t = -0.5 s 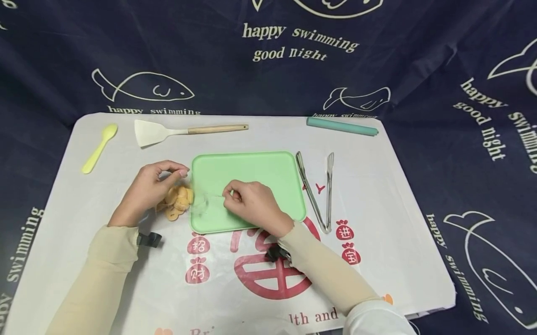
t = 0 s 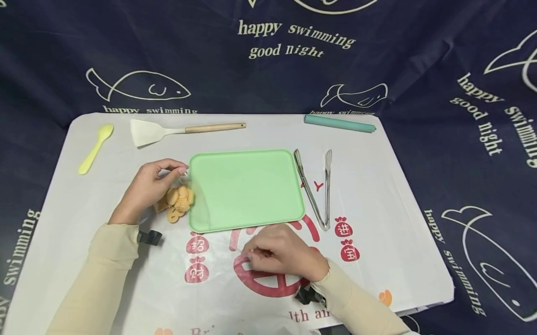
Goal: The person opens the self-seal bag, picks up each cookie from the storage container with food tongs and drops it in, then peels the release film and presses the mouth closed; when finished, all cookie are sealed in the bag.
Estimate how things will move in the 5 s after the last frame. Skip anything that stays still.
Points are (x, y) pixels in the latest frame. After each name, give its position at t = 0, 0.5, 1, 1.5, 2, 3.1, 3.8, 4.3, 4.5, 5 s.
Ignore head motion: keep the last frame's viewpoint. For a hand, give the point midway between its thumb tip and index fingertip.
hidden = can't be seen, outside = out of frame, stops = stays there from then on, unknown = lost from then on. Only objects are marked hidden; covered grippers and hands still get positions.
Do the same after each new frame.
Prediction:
clear self-seal bag of cookies: (178, 198) (178, 200) (180, 201) (182, 195) (180, 195) (187, 190) (236, 155) (248, 158) (243, 162) (244, 161)
left hand: (190, 169) (192, 171) (193, 169) (195, 215) (200, 229) (185, 201) (191, 135) (218, 142) (211, 138) (213, 146)
right hand: (254, 255) (270, 243) (281, 210) (223, 171) (191, 172) (198, 167) (273, 120) (287, 140) (285, 140) (281, 142)

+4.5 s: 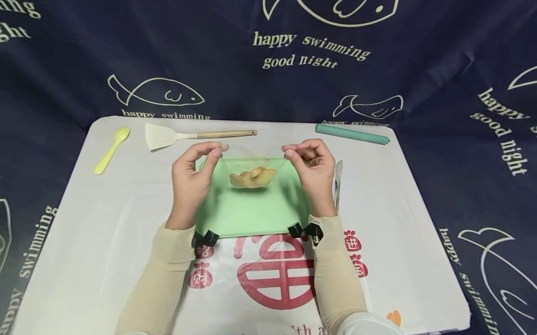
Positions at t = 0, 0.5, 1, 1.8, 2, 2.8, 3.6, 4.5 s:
clear self-seal bag of cookies: (253, 170) (253, 169) (255, 171) (254, 169) (254, 169) (250, 171) (243, 176) (161, 223)
left hand: (222, 146) (224, 153) (231, 151) (232, 152) (232, 152) (227, 153) (216, 151) (135, 191)
right hand: (296, 150) (291, 151) (293, 149) (292, 149) (291, 150) (290, 154) (281, 158) (197, 194)

